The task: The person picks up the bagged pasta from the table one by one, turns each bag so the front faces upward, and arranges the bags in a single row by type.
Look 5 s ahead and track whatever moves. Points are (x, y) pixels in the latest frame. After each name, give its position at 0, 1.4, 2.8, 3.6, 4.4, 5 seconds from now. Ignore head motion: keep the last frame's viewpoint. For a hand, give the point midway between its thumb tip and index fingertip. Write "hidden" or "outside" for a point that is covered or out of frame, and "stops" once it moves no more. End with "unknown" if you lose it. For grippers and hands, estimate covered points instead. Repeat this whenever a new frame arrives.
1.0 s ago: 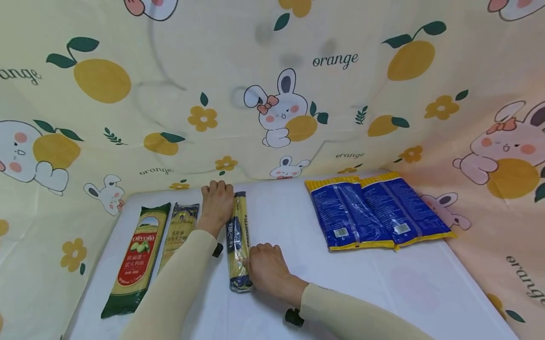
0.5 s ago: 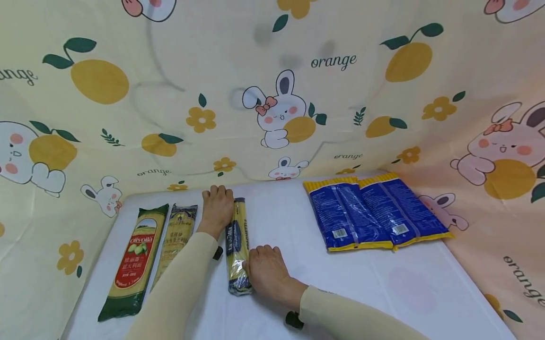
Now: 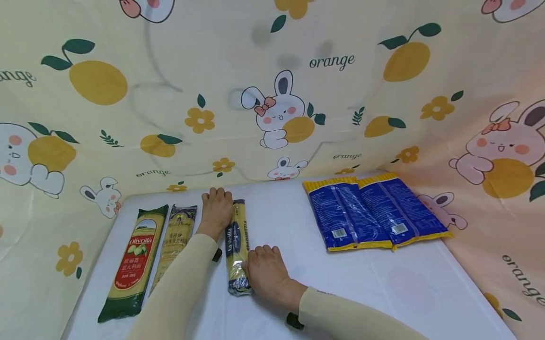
yellow spaghetti pack with navy label: (238, 246) (238, 245) (207, 247) stops
blue orecchiette bag with yellow edges: (345, 215) (343, 215) (343, 216) (285, 245) (285, 245) (281, 247)
left hand: (232, 200) (259, 243) (222, 248) (226, 249) (242, 227) (296, 200)
right hand: (254, 264) (343, 209) (335, 214) (278, 245) (283, 249) (301, 254)

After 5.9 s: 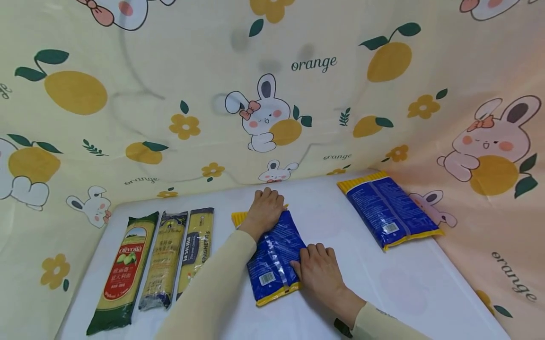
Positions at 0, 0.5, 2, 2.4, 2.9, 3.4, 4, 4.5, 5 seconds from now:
blue orecchiette bag with yellow edges: (273, 251) (272, 250) (269, 249) (270, 250) (287, 228) (285, 229) (277, 227) (267, 235) (269, 244)
left hand: (287, 206) (280, 202) (268, 200) (270, 195) (269, 182) (270, 186) (261, 189) (248, 197) (245, 206)
right hand: (305, 262) (313, 257) (313, 258) (314, 256) (315, 243) (309, 246) (294, 253) (274, 265) (261, 276)

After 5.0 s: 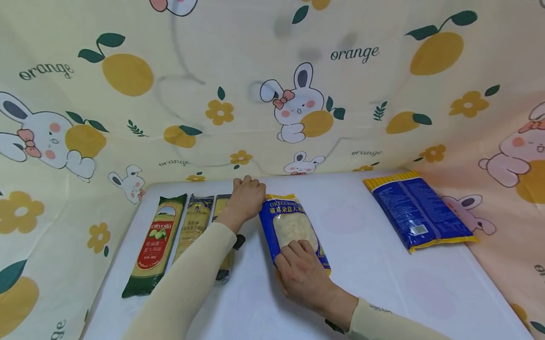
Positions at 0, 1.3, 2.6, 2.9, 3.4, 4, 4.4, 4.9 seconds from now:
blue orecchiette bag with yellow edges: (293, 234) (278, 241) (272, 234) stops
blue orecchiette bag with yellow edges: (416, 211) (416, 211) (416, 211) (416, 211) (416, 211) (416, 210) (416, 211) (373, 219)
left hand: (270, 196) (261, 207) (290, 221) (291, 223) unknown
right hand: (286, 264) (313, 256) (306, 254) (322, 246) (372, 215) (415, 200) (408, 203) (364, 213)

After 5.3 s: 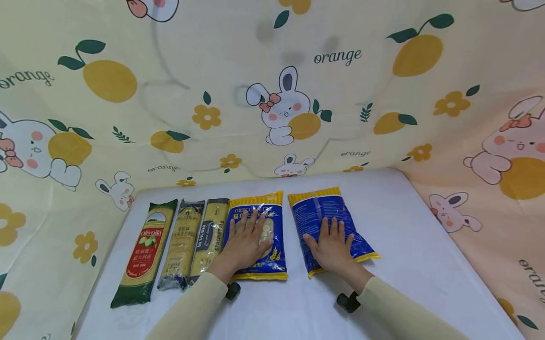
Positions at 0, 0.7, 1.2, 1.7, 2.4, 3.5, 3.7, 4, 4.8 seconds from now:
blue orecchiette bag with yellow edges: (329, 230) (326, 236) (323, 239) (320, 239) (322, 240) (324, 228) (325, 225) (329, 215) (315, 219)
right hand: (322, 226) (320, 236) (316, 239) (346, 246) (352, 260) (365, 249) (365, 243) (365, 233) (337, 235)

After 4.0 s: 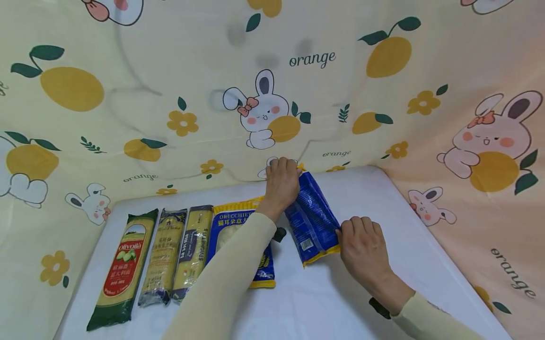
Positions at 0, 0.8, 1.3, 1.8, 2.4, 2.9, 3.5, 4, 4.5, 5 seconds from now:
blue orecchiette bag with yellow edges: (312, 217) (297, 222) (294, 225) (287, 225) (280, 233) (276, 235) (276, 236) (283, 229) (300, 234) hidden
left hand: (302, 171) (281, 176) (289, 178) (275, 181) (266, 192) (264, 193) (265, 196) (269, 189) (279, 196) unknown
right hand: (348, 233) (321, 237) (313, 241) (292, 251) (272, 263) (296, 253) (308, 261) (324, 246) (335, 250) unknown

